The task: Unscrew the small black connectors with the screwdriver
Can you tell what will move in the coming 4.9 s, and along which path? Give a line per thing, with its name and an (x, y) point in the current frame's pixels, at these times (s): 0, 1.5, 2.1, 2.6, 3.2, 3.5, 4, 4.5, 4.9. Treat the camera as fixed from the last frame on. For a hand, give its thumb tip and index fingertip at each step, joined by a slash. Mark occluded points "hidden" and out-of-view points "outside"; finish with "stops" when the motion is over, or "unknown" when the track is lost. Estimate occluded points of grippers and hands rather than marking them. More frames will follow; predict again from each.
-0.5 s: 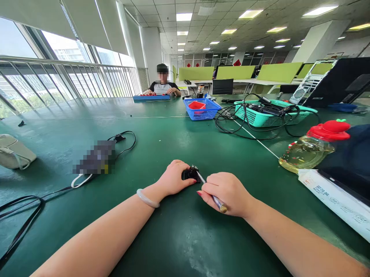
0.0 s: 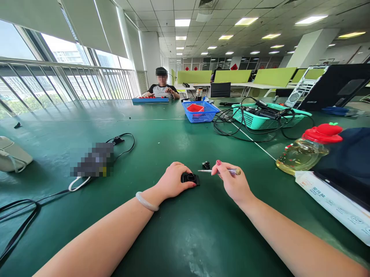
slim silver screwdriver: (220, 171) (216, 182) (209, 193) (220, 172) (230, 160) (228, 163) (223, 167) (227, 161) (227, 164)
black connector housing: (190, 178) (191, 177) (192, 178) (192, 178) (192, 178) (192, 178) (191, 179) (190, 181) (172, 198)
flat black connector cover: hidden hidden hidden (191, 174) (191, 166) (185, 169) hidden hidden hidden
left hand: (195, 185)/(192, 177) (194, 186)/(193, 171) (195, 184)/(193, 168) (194, 184)/(194, 169) (188, 170)/(193, 160) (181, 170)/(185, 165) (198, 186)/(200, 171) (198, 188)/(200, 175) (179, 201)/(183, 198)
right hand: (216, 161)/(213, 178) (206, 176)/(213, 187) (199, 190)/(206, 198) (215, 163)/(215, 175) (227, 152)/(226, 160) (223, 154)/(223, 163) (219, 156)/(220, 168) (225, 151)/(225, 161) (226, 152)/(225, 163)

